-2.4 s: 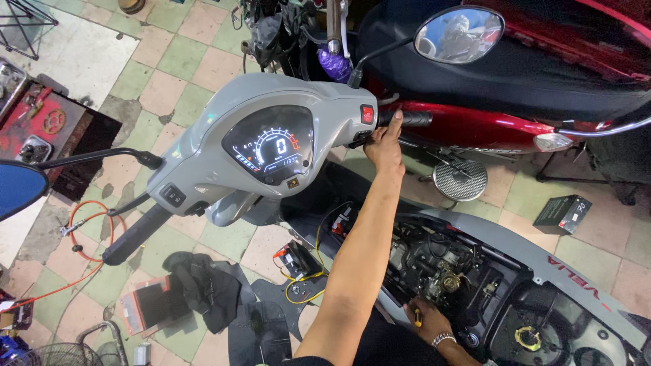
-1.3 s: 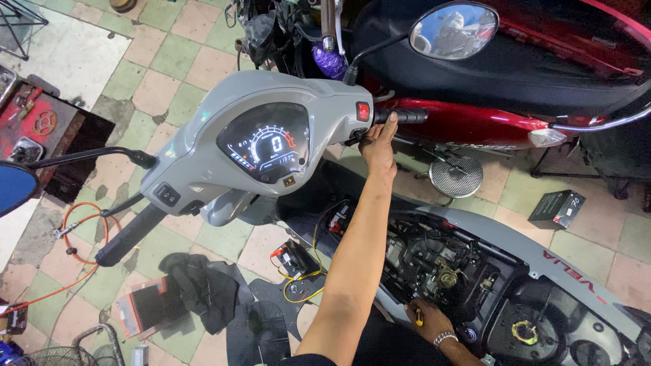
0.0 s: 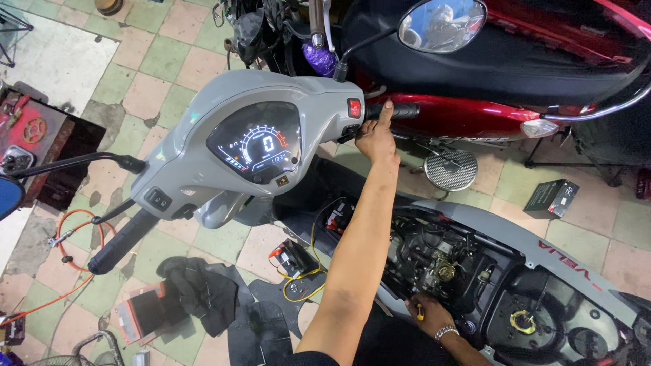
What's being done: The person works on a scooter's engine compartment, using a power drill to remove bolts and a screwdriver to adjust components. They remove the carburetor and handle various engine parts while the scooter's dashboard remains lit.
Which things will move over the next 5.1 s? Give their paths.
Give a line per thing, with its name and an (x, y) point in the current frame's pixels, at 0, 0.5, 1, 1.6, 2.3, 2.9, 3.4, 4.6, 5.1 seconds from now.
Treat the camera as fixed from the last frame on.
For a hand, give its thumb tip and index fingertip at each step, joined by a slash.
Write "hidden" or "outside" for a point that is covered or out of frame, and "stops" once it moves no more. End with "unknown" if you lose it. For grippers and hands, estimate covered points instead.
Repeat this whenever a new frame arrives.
left hand: (387, 104)/(379, 125) (391, 111)/(379, 109) (389, 111)/(380, 118) (389, 102)/(381, 110) (387, 102)/(376, 123) (391, 109)/(380, 116) (388, 100)/(382, 109) (387, 107)/(378, 120) (385, 104)/(378, 110)

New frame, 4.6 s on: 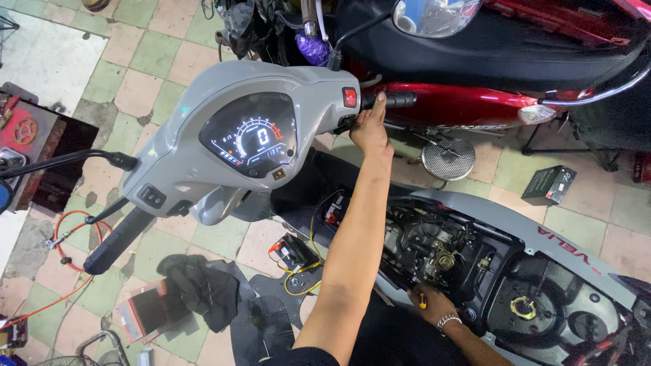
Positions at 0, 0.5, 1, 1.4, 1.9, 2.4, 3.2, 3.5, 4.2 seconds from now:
yellow-handled screwdriver: (422, 300) (425, 293) (466, 272) (475, 262) (469, 256) (468, 256) (470, 253) (463, 249) hidden
left hand: (381, 96)/(373, 109) (379, 93)/(373, 100) (411, 227)/(408, 229) (408, 267)/(405, 262) stops
right hand: (408, 293)/(415, 294) (414, 286)/(418, 285) (454, 265)/(460, 267) (468, 255)/(468, 252) (461, 249)/(462, 247) (460, 250)/(462, 248) (465, 244)/(460, 255) (468, 245)/(459, 255) (456, 249)/(462, 256)

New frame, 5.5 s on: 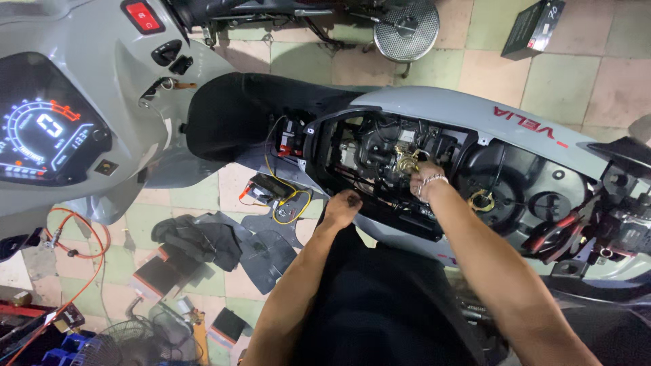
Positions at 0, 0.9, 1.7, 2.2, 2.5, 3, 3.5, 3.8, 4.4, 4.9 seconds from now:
left hand: (362, 202)/(358, 199) (124, 238)/(127, 236) outside outside outside outside outside outside outside outside
right hand: (417, 163)/(412, 169) (217, 44)/outside (227, 23)/outside (231, 23)/outside (226, 27)/(229, 1) (226, 29)/(227, 1) (225, 25)/outside (226, 23)/(227, 1) (227, 22)/outside (226, 19)/outside

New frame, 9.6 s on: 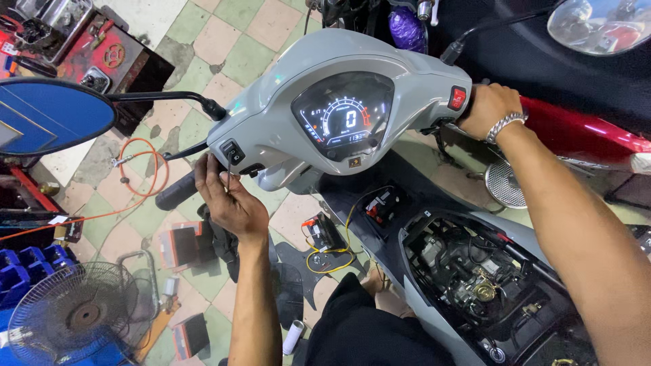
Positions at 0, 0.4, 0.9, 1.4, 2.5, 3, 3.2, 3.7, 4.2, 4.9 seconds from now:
yellow-handled screwdriver: (228, 178) (229, 178) (229, 176) (230, 176) (229, 176) (230, 176) (228, 176) (228, 176) (231, 176) (369, 224)
left hand: (223, 173)/(212, 154) (224, 172)/(213, 153) (224, 172)/(213, 153) (225, 171)/(213, 154) (224, 171)/(212, 154) (225, 171)/(213, 153) (223, 171)/(212, 154) (224, 172)/(212, 153) (225, 170)/(212, 153) (363, 246)/(361, 245)
right hand: (457, 120)/(469, 107) (458, 118)/(467, 105) (457, 117)/(471, 104) (461, 113)/(473, 106) (462, 114)/(470, 103) (463, 114)/(469, 102) (463, 113)/(468, 103) (461, 111)/(468, 102) (461, 114)/(469, 99) (450, 255)/(455, 251)

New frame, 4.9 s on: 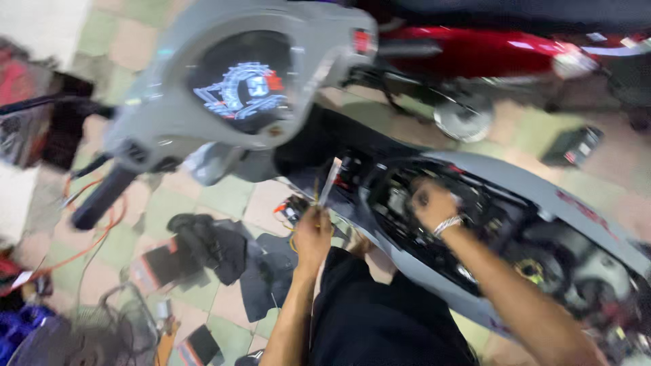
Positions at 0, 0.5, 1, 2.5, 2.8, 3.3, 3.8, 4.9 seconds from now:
yellow-handled screwdriver: (325, 191) (407, 240) (402, 223) (409, 226) stops
left hand: (325, 213)/(324, 214) (407, 242)/(403, 242) (402, 222)/(397, 219) (410, 217)/(404, 222) stops
right hand: (414, 198)/(417, 193) (454, 285)/(454, 277) (443, 286)/(453, 281) (438, 278)/(448, 281) stops

